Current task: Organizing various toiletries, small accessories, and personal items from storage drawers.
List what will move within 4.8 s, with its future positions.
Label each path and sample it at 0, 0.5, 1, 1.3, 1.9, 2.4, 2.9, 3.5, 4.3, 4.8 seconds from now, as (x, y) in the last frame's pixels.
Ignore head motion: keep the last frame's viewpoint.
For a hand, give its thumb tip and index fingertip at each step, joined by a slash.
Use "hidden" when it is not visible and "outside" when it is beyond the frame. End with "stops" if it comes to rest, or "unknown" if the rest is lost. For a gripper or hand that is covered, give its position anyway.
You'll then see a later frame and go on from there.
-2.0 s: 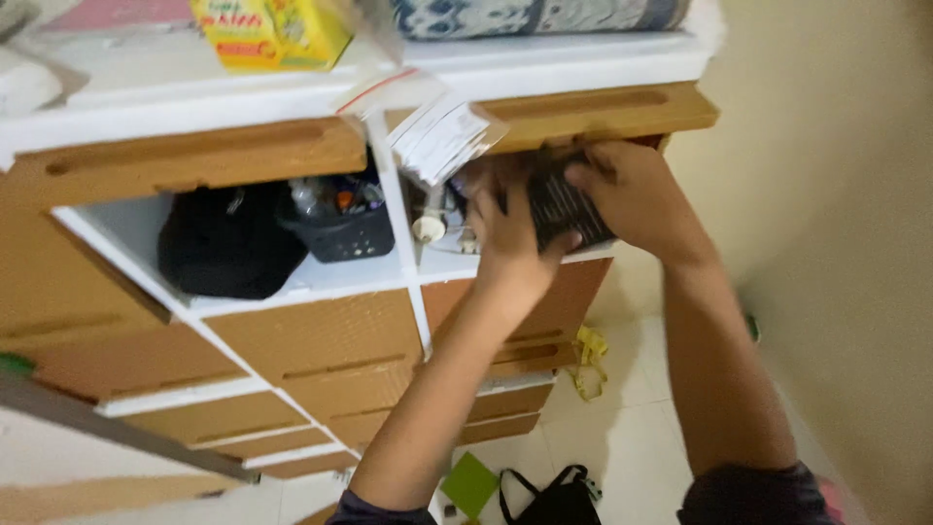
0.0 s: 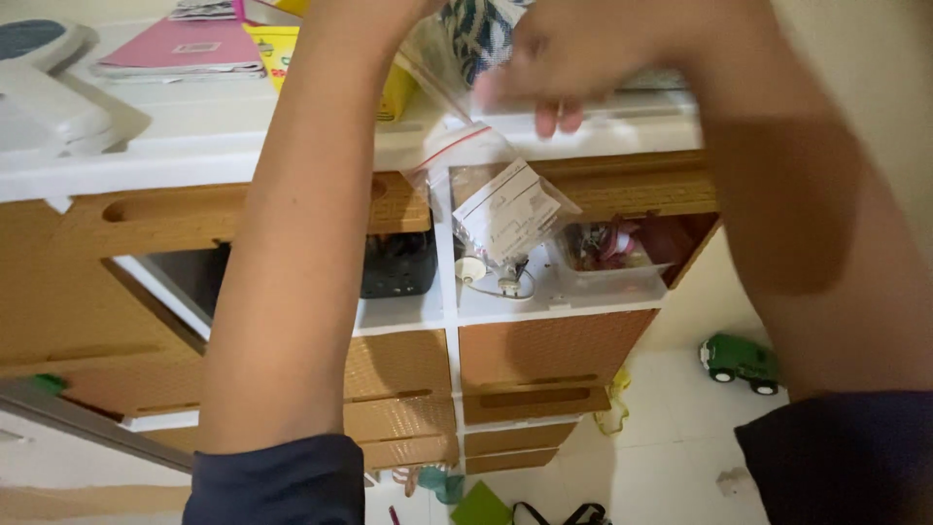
yellow tub with pink hair straightener and cables: (292, 70) (292, 70) (276, 13) (232, 27) outside (173, 375) (373, 389) (487, 400) (538, 394) (536, 450)
clear plastic container: (609, 260) (609, 260) (609, 260) (609, 260) (609, 260) (609, 260) (609, 260) (609, 260) (621, 323) (627, 483)
zip bag with white papers: (499, 204) (382, 66) (397, 47) (345, 13) hidden hidden hidden hidden hidden hidden
right hand: (482, 103)/(527, 65) (445, 84)/(451, 65) (417, 30)/outside (398, 22)/(406, 2) (138, 156)/(146, 73) (300, 289)/(277, 218) (420, 342)/(397, 286) (510, 374)/(515, 342) (614, 339)/(614, 337) (625, 502)/(610, 484)

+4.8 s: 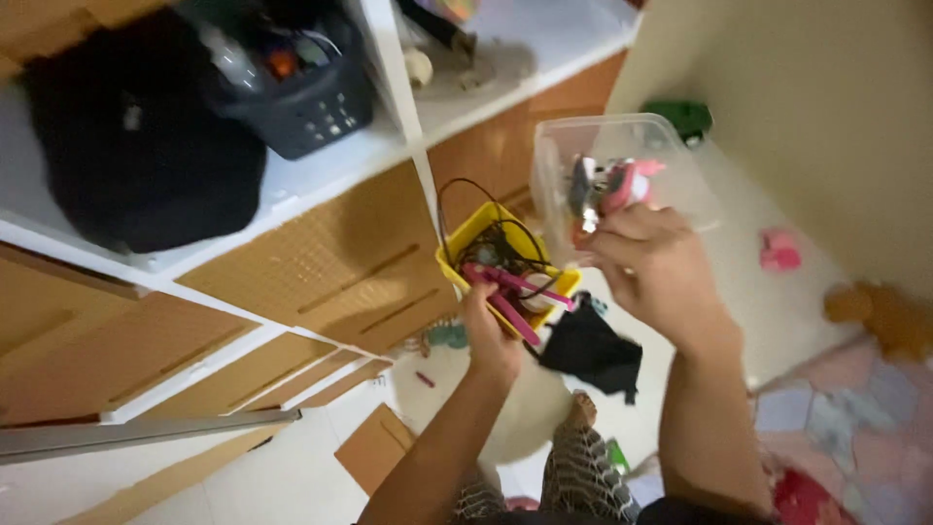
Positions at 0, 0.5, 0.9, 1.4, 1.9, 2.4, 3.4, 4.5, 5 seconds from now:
yellow tub with pink hair straightener and cables: (506, 271) (502, 298) (474, 302) (457, 359) (438, 351) (447, 356) (473, 373) stops
clear plastic container: (620, 187) (553, 221) (530, 228) (490, 313) (486, 340) (534, 370) stops
translucent drawstring pouch: outside outside outside outside outside outside outside (516, 189) (554, 181)
cream corded hair appliance: (417, 64) (417, 64) (417, 64) (417, 64) (417, 64) (417, 64) (417, 64) (485, 180) (508, 207)
left hand: (493, 283)/(497, 270) (486, 308)/(482, 306) (465, 314)/(465, 312) (444, 358)/(445, 368) (436, 330)/(442, 330) (503, 264)/(511, 258) (502, 152)/(479, 114) (490, 145)/(484, 146) (517, 165)/(486, 146)
right hand: (601, 258)/(586, 246) (561, 292)/(552, 284) (522, 290)/(513, 285) (486, 343)/(481, 343) (486, 352)/(490, 351) (502, 270)/(504, 267) (493, 155)/(491, 141) (503, 152)/(490, 143) (504, 160)/(507, 141)

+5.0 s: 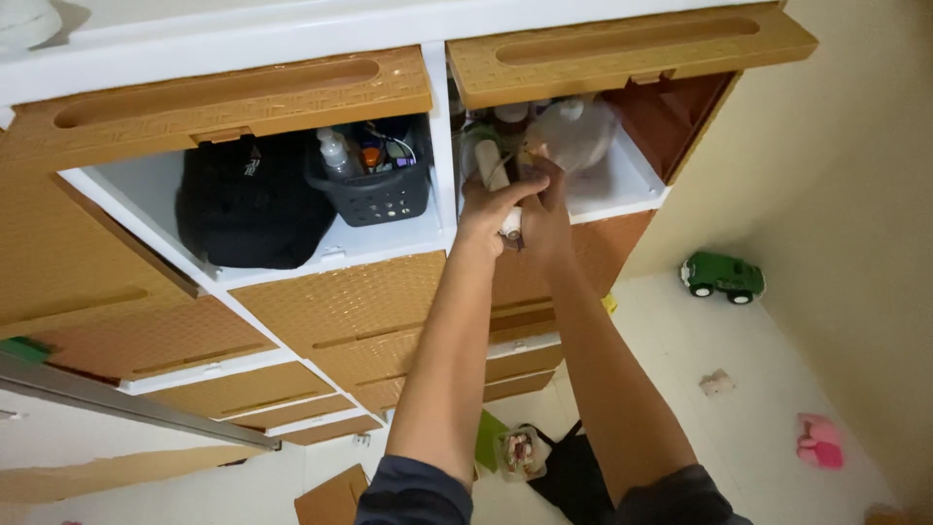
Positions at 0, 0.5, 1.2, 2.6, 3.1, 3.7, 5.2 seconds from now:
translucent drawstring pouch: (569, 136) (519, 174) (527, 239) (523, 278) (520, 279) (524, 281) (517, 313)
cream corded hair appliance: (496, 178) (485, 225) (494, 221) (516, 232) (513, 230) (521, 225) (516, 285)
small green bottle: hidden (482, 128) (482, 128) hidden (544, 130) (570, 122) (603, 188)
left hand: (545, 183)/(514, 165) (529, 222)/(510, 215) (491, 245)/(474, 207) (496, 270)/(489, 239) (493, 265)/(488, 240) (499, 268)/(500, 250) (500, 299)/(479, 257)
right hand: (530, 177)/(539, 157) (543, 225)/(531, 212) (527, 140)/(523, 135) (566, 96)/(562, 94) (525, 146)/(550, 121) (512, 147)/(510, 132) (610, 189)/(606, 200)

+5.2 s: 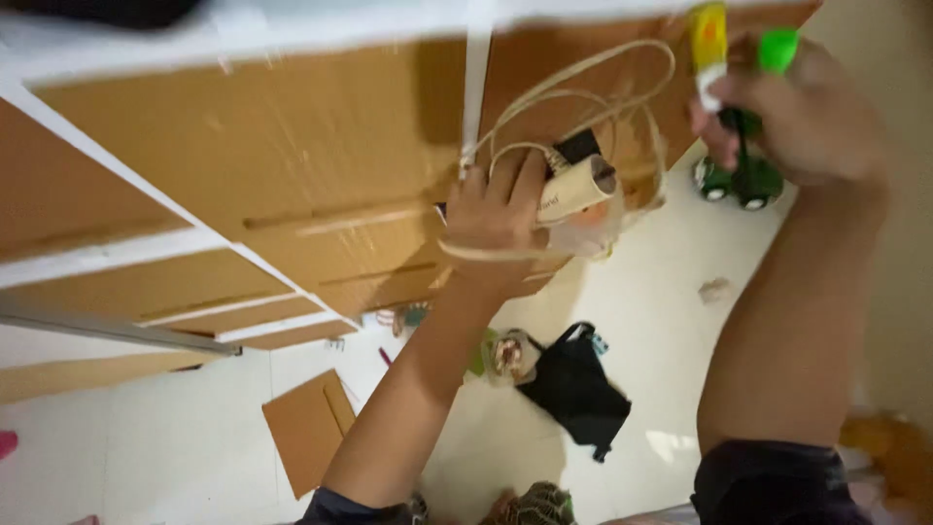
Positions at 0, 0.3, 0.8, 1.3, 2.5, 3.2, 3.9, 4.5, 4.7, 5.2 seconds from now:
clear plastic container: (510, 357) (510, 357) (510, 357) (510, 357) (523, 399) (509, 395) (511, 390) (514, 389) (501, 411) (474, 440)
translucent drawstring pouch: (590, 226) (541, 344) (490, 391) (480, 416) (475, 392) (457, 374) (459, 377) stops
cream corded hair appliance: (574, 191) (514, 303) (470, 362) (465, 387) hidden hidden hidden hidden hidden (445, 391)
yellow and white tube: (709, 51) (540, 308) (485, 365) hidden hidden hidden hidden hidden hidden (478, 425)
small green bottle: (777, 52) (570, 298) (497, 368) (497, 403) (457, 421) stops
black cosmetic pen: (741, 139) (596, 333) hidden hidden (463, 426) stops
left hand: (551, 207)/(535, 151) (515, 320)/(503, 285) (479, 385)/(479, 362) (473, 406)/(471, 398) (460, 382)/(457, 375) (456, 397)/(466, 381) (461, 394)/(471, 385) (463, 386)/(468, 373) (461, 398)/(469, 384) (458, 435)/(456, 431)
right hand: (727, 72)/(714, 87) (574, 287)/(567, 282) (497, 357)/(505, 350) (500, 394)/(504, 388) (544, 409)/(560, 394) (527, 411)/(531, 388) (525, 410)/(522, 387) (532, 399)/(544, 386) (517, 415)/(521, 401) (489, 420)/(490, 410)

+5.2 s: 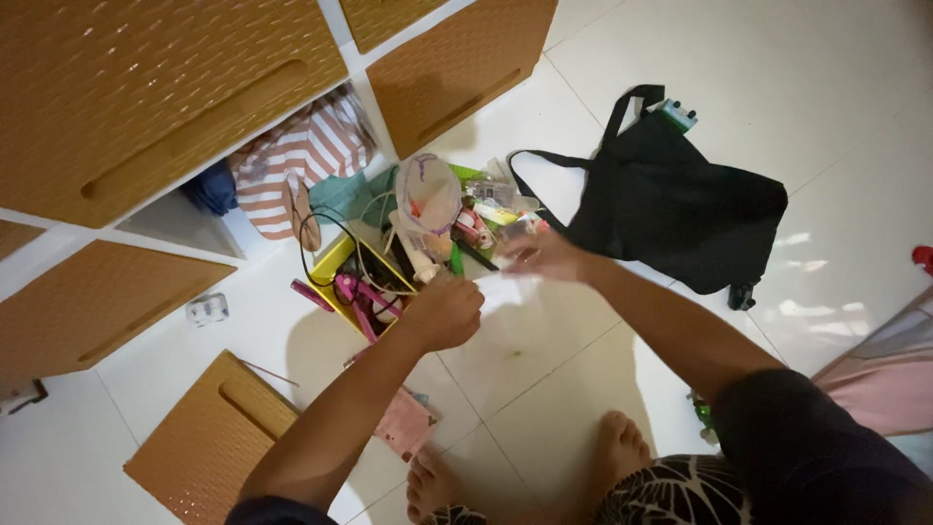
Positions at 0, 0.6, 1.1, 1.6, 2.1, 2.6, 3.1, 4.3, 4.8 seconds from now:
yellow and white tube: (503, 217) (503, 217) (503, 217) (503, 217) (503, 217) (503, 217) (503, 217) (503, 217) (485, 223)
blue and silver sachet: (493, 193) (493, 193) (493, 193) (499, 311) (496, 210) (512, 202) (505, 309) (451, 334) (451, 334)
left hand: (475, 314)/(468, 310) (466, 290)/(483, 274) (483, 238)/(488, 256) (486, 290)/(482, 275) (459, 269)/(459, 267) (459, 263)/(461, 263) (481, 293)/(480, 287) (443, 274)/(441, 270) (459, 286)/(455, 274)
right hand: (512, 268)/(505, 256) (526, 236)/(528, 226) (522, 227)/(519, 219) (504, 296)/(501, 283) (505, 210)/(503, 197) (523, 201)/(523, 198) (501, 299)/(504, 285) (487, 253)/(486, 249) (513, 235)/(511, 216)

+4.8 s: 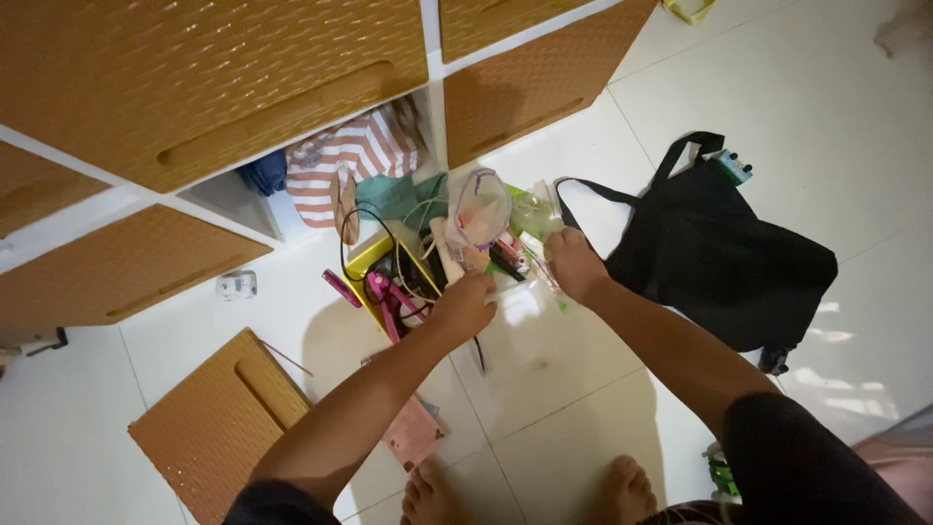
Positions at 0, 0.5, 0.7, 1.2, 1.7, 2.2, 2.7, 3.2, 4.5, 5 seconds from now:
translucent drawstring pouch: (480, 209) (457, 205) (440, 199) (440, 194) (441, 196) (451, 195) (457, 189) (455, 204) (503, 196) (543, 192)
yellow and white tube: (536, 248) (572, 241) (534, 297) (499, 315) (530, 293) (549, 285) (539, 290) stops
blue and silver sachet: (478, 353) (478, 353) (478, 353) (484, 348) (494, 341) stops
left hand: (493, 305)/(490, 292) (481, 265)/(459, 211) (472, 249)/(457, 209) (463, 252)/(429, 204) (462, 245)/(431, 205) (470, 247)/(457, 221) (464, 214)/(463, 189) (435, 200)/(426, 172) (466, 178)/(468, 157) (504, 175)/(507, 149)
right hand: (552, 262)/(552, 242) (565, 250)/(569, 234) (539, 293)/(543, 277) (497, 323)/(494, 304) (528, 299)/(538, 288) (539, 288)/(548, 268) (584, 258)/(573, 244) (566, 266)/(551, 244) (535, 263)/(527, 254) (576, 273)/(550, 246)

